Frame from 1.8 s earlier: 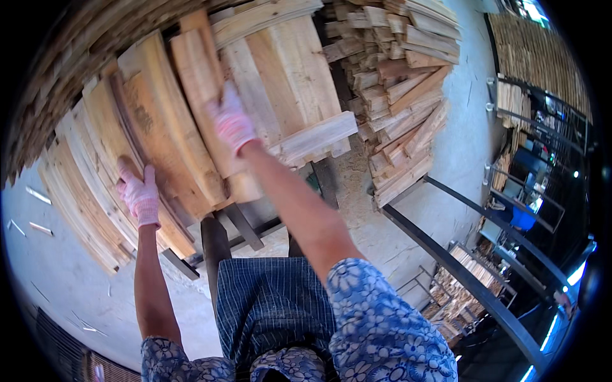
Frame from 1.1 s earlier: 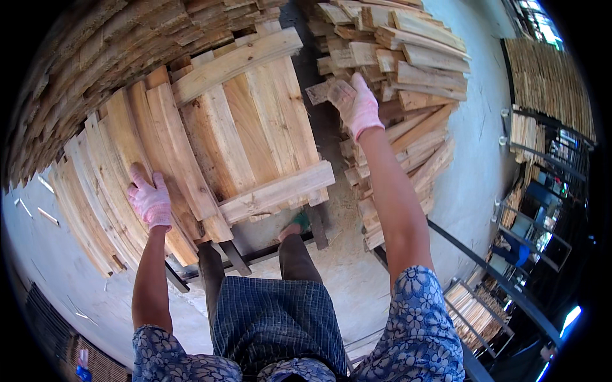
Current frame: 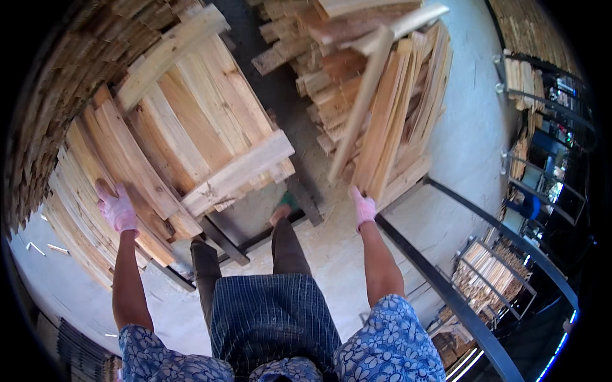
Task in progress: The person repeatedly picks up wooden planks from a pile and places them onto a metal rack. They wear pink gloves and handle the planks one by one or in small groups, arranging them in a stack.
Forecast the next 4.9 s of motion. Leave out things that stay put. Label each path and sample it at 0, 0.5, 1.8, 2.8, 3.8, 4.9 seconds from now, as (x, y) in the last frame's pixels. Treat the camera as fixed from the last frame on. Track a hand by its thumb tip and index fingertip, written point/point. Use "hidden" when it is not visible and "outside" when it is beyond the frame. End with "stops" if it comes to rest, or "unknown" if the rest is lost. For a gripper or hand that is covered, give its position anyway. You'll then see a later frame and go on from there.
wide golden wooden plank: (377, 126) (370, 128) (116, 195) (62, 188) (71, 165) (65, 178)
narrow tan wooden plank: (395, 119) (393, 119) (118, 275) (153, 285) (100, 291) (141, 282)
light tan wooden plank: (361, 105) (348, 107) stops
left hand: (118, 183)/(96, 184) (110, 186)/(88, 185) (120, 272)/(122, 264) (169, 275)/(171, 266) (87, 285)/(87, 283) (143, 275)/(146, 268)
right hand: (354, 190)/(363, 197) (377, 182)/(403, 175) (167, 201)/(135, 185) (75, 180)/(58, 181) (201, 138)/(225, 116) (94, 142)/(74, 134)

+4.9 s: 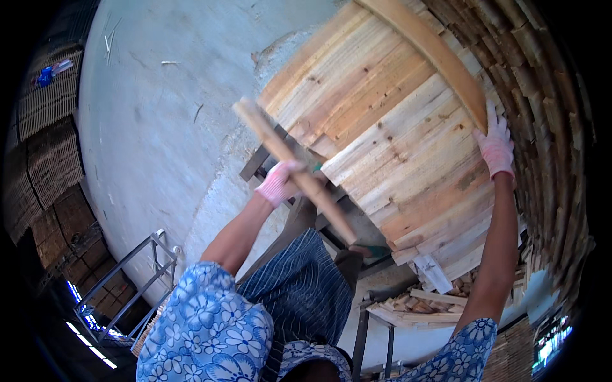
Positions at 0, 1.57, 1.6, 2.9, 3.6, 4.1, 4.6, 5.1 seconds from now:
wide golden wooden plank: (438, 53) (466, 84) stops
narrow tan wooden plank: (296, 172) (366, 173) (371, 173) stops
light tan wooden plank: hidden (458, 311) (458, 311) (465, 293) (465, 289) (476, 253) (476, 237) (482, 247)
long bark-edged wooden plank: hidden (452, 329) (452, 329) (457, 324) (455, 326) (434, 236) (412, 166) (470, 269)
left hand: (299, 163)/(301, 159) (378, 215)/(400, 201) (384, 238)/(402, 223) (413, 282)/(421, 267) (448, 276)/(466, 258) (411, 167)/(408, 123) (380, 124)/(384, 93) (444, 277)/(458, 270)
right hand: (476, 132)/(487, 101) (407, 265)/(424, 257) (409, 274)/(424, 268) (423, 305)/(437, 299) (427, 297)/(444, 283) (441, 241)/(463, 239) (448, 221)/(462, 220) (452, 294)/(460, 293)

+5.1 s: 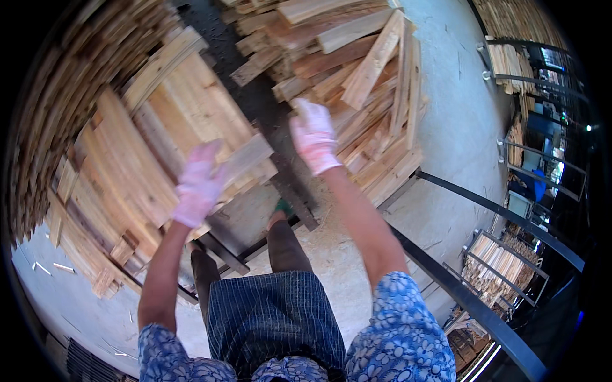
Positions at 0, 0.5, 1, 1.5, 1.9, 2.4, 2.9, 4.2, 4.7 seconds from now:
small bundle of wooden planks: (394, 76) (405, 95) (401, 99) (399, 121) (398, 119) (391, 127) (339, 183) (183, 146) (165, 162)
left hand: (221, 166)/(214, 143) (354, 94)/(350, 60) (348, 91)/(348, 56) (326, 107)/(333, 73) (367, 145)/(368, 112) (377, 150)/(358, 124) (318, 223)/(299, 199) (153, 185)/(142, 187) (153, 190)/(129, 184)
right hand: (298, 121)/(300, 103) (403, 121)/(423, 117) (389, 101)/(403, 101) (380, 124)/(400, 116) (366, 148)/(368, 152) (369, 156)/(354, 155) (342, 209)/(326, 201) (208, 109)/(219, 73) (162, 138)/(172, 108)

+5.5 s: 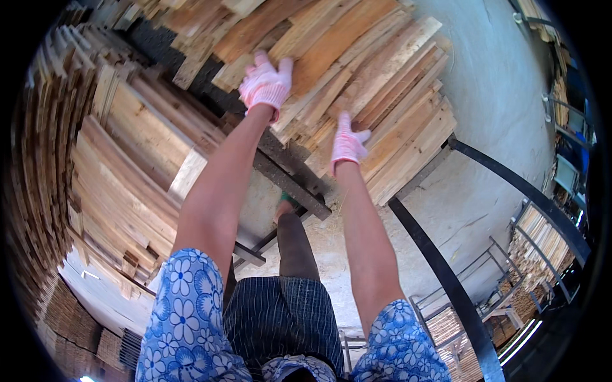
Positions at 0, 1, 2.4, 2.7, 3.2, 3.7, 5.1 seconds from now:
large bundle of mixed wooden planks: (335, 62) (345, 66) (315, 194) (323, 190) (260, 193) (132, 261) (109, 241)
left hand: (290, 63)/(260, 56) (323, 108)/(297, 86) (275, 211)/(291, 212) (293, 223)/(293, 201) (253, 308)/(246, 256) (155, 312)/(156, 283) (116, 241)/(98, 239)
right hand: (342, 113)/(370, 134) (347, 102)/(359, 121) (351, 224)/(331, 209) (360, 206)/(333, 194) (327, 238)/(308, 220) (147, 259)/(153, 237) (163, 202)/(156, 157)

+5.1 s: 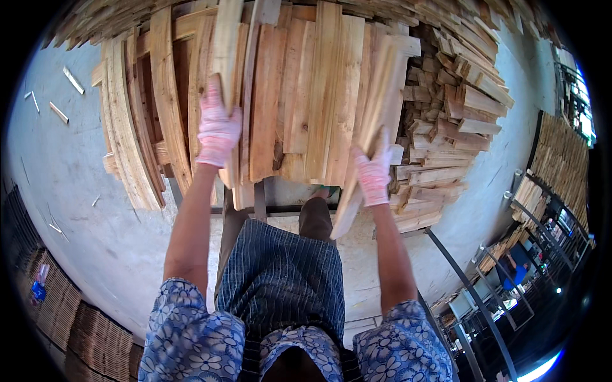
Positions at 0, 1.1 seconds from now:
large bundle of mixed wooden planks: (225, 95) (240, 107)
left hand: (234, 106)/(211, 76) (236, 140)/(207, 110)
right hand: (352, 146)/(386, 125) (268, 106)/(295, 82)

